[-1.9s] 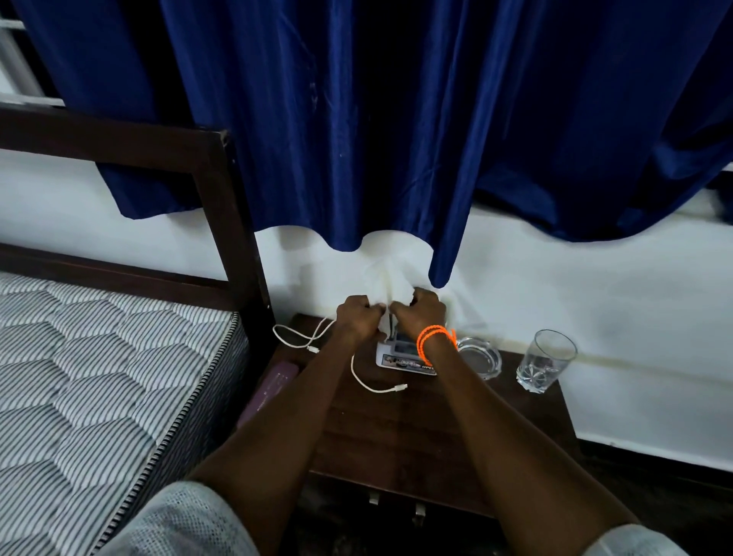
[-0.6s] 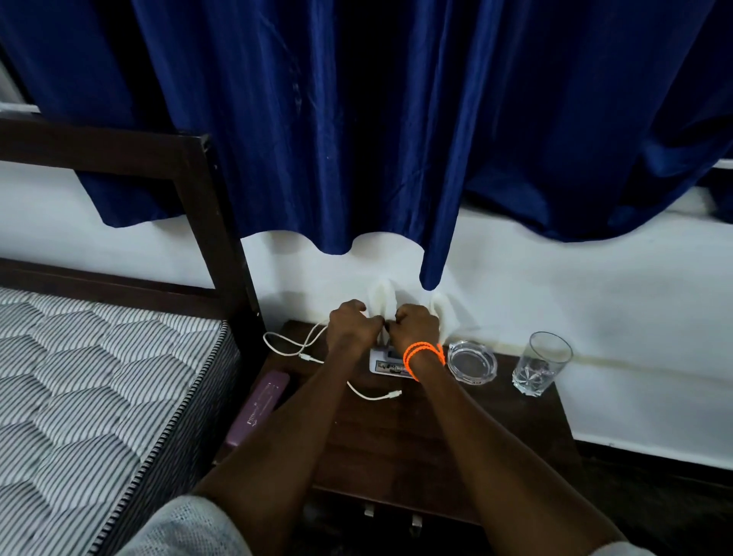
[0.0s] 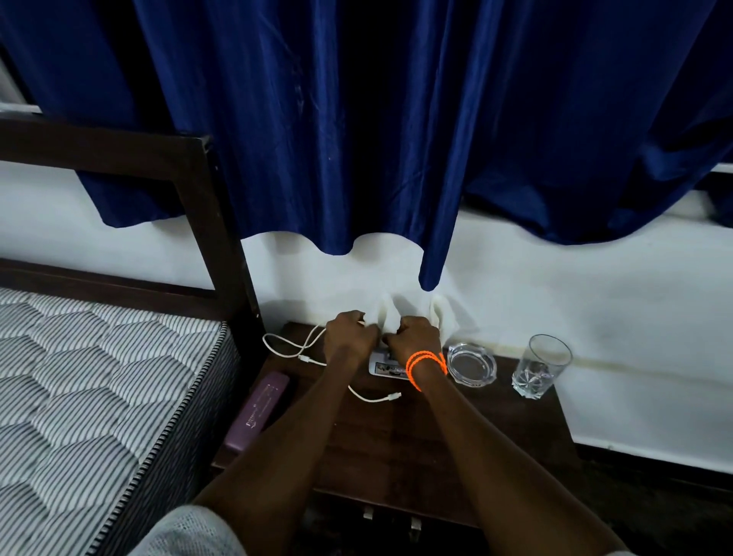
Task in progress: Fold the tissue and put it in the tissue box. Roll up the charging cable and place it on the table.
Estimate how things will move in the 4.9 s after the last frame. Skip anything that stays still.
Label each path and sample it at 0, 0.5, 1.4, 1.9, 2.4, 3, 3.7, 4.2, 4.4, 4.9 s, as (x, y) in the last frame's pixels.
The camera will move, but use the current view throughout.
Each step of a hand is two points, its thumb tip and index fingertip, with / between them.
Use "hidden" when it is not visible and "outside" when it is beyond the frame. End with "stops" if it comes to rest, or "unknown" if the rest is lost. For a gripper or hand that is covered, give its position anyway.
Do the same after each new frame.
white charging cable: (312, 347) (312, 347) (325, 342) (336, 352) (394, 232) (391, 204) (404, 185) (472, 106) (486, 122) (559, 2)
left hand: (373, 330)/(366, 338) (378, 322)/(371, 328) (346, 384)/(357, 376) (346, 309)/(351, 305) (393, 226)/(399, 231) (386, 215)/(391, 209) (485, 90)/(484, 88) (479, 147)/(469, 151) (461, 205)/(449, 214) outside
right hand: (389, 340)/(397, 343) (388, 332)/(399, 335) (377, 387)/(371, 385) (419, 312)/(411, 318) (421, 257)/(430, 247) (552, 113)/(542, 112) (490, 232)/(510, 203) outside (639, 70)/(636, 62) (578, 19)/outside

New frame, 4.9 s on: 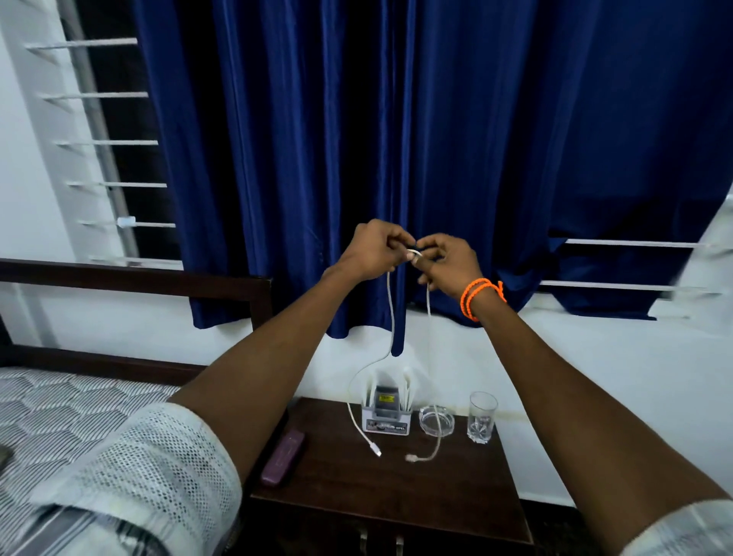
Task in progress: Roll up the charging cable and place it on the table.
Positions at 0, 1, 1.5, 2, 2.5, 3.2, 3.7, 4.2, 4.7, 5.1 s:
white charging cable: (408, 251) (414, 248) (432, 258) (433, 283) (439, 270) (409, 329) (410, 336) (416, 323) (429, 310) (409, 261)
left hand: (406, 252)/(409, 247) (411, 258)/(408, 263) (399, 256)/(403, 268) (417, 268)/(413, 279) (395, 328)/(397, 332) (413, 252)/(423, 264) (414, 269)/(430, 277) (401, 250)/(406, 240) (381, 281)/(382, 285) (391, 267)/(405, 279)
right hand: (410, 259)/(416, 250) (421, 255)/(418, 259) (428, 270)/(429, 263) (421, 258)/(421, 255) (444, 227)/(444, 226) (421, 284)/(415, 257) (430, 258)/(420, 260) (392, 289)/(395, 299) (394, 290)/(396, 293) (406, 262)/(408, 259)

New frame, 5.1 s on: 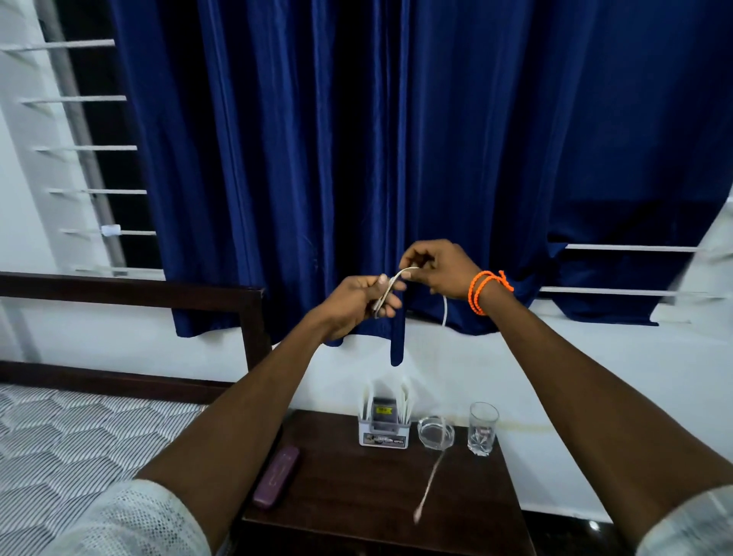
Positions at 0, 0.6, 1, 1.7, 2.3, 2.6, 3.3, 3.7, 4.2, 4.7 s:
white charging cable: (405, 272) (399, 282) (387, 301) (400, 278) (398, 268) (390, 267) (400, 289) (400, 279) (379, 256) (382, 279)
left hand: (387, 278)/(402, 291) (389, 249)/(396, 240) (381, 274)/(385, 265) (398, 278)/(413, 281) (386, 237)/(401, 236) (394, 243)/(398, 242) (403, 275)/(406, 299) (396, 252)/(409, 266) (362, 225)/(377, 228) (389, 266)/(392, 279)
right hand: (402, 273)/(405, 270) (394, 299)/(393, 300) (386, 311)/(392, 317) (409, 263)/(411, 259) (402, 284)/(399, 291) (388, 301)/(389, 315) (413, 285)/(415, 276) (414, 262)/(411, 258) (399, 315)/(398, 322) (392, 296)/(396, 302)

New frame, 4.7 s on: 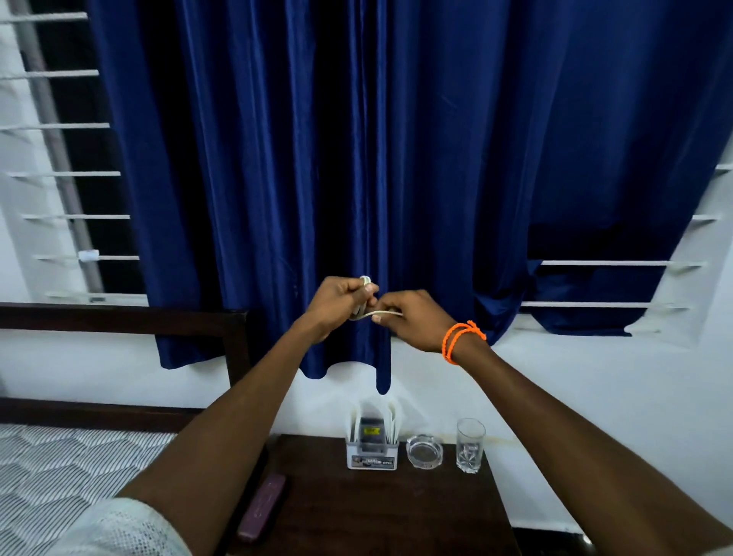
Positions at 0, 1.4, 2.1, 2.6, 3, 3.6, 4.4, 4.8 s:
white charging cable: (365, 300) (400, 311) (393, 313) (394, 313) (387, 300) (382, 306) (397, 300) (395, 299)
left hand: (372, 287)/(375, 300) (389, 299)/(395, 306) (380, 303)/(387, 304) (382, 301)/(385, 311) (375, 288)/(382, 299) (371, 298)/(375, 309) (375, 296)/(375, 300) (382, 292)/(374, 295)
right hand: (375, 317)/(379, 322) (404, 288)/(400, 288) (398, 289)/(393, 294) (399, 289)/(396, 298) (392, 307)/(390, 283) (387, 293)/(386, 286) (406, 292)/(405, 289) (402, 293)/(403, 289)

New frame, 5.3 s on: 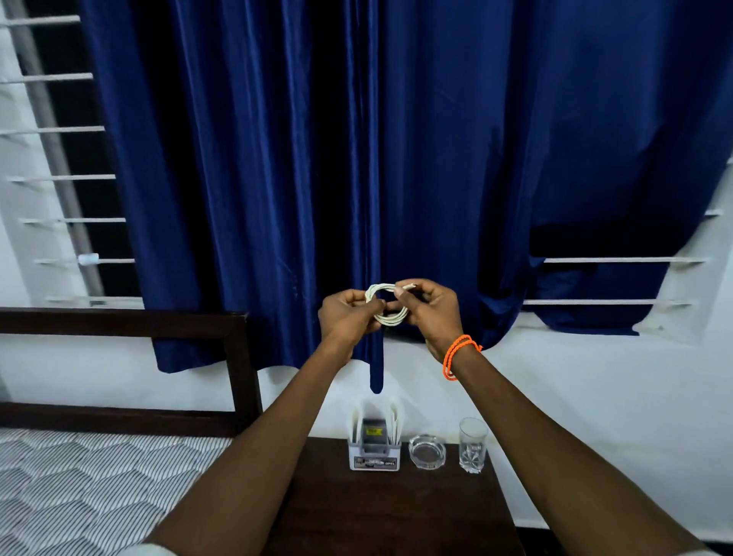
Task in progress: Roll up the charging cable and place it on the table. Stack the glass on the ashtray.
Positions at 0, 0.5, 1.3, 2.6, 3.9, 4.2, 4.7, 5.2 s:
white charging cable: (387, 305) (385, 310) (358, 373) (309, 450) stops
left hand: (381, 304)/(377, 302) (385, 301)/(381, 306) (349, 369)/(350, 368) (295, 443)/(295, 441) (291, 446)/(294, 446) (302, 441)/(303, 441) (368, 450)/(371, 452) (450, 467)/(450, 465)
right hand: (397, 292)/(397, 288) (398, 300)/(404, 292) (368, 374)/(371, 366) (315, 447)/(312, 445) (306, 455)/(312, 447) (314, 452)/(314, 449) (382, 459)/(384, 454) (462, 466)/(469, 461)

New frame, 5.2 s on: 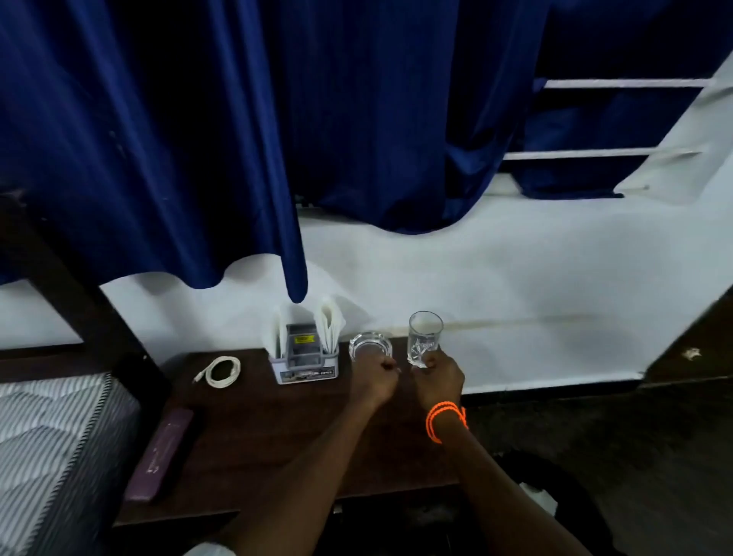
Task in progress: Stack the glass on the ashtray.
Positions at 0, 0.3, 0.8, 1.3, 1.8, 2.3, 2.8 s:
clear drinking glass: (424, 338) (423, 336) (424, 329) (394, 303) (369, 320) (369, 327) (370, 331)
left hand: (397, 373)/(397, 369) (415, 349)/(415, 326) (421, 337)/(416, 312) (390, 312)/(387, 289) (367, 325)/(364, 304) (368, 335)/(364, 316) (368, 340)/(363, 320)
right hand: (413, 371)/(420, 364) (415, 357)/(440, 340) (423, 341)/(432, 326) (391, 320)/(406, 299) (366, 336)/(379, 316) (365, 347)/(375, 328) (367, 349)/(378, 329)

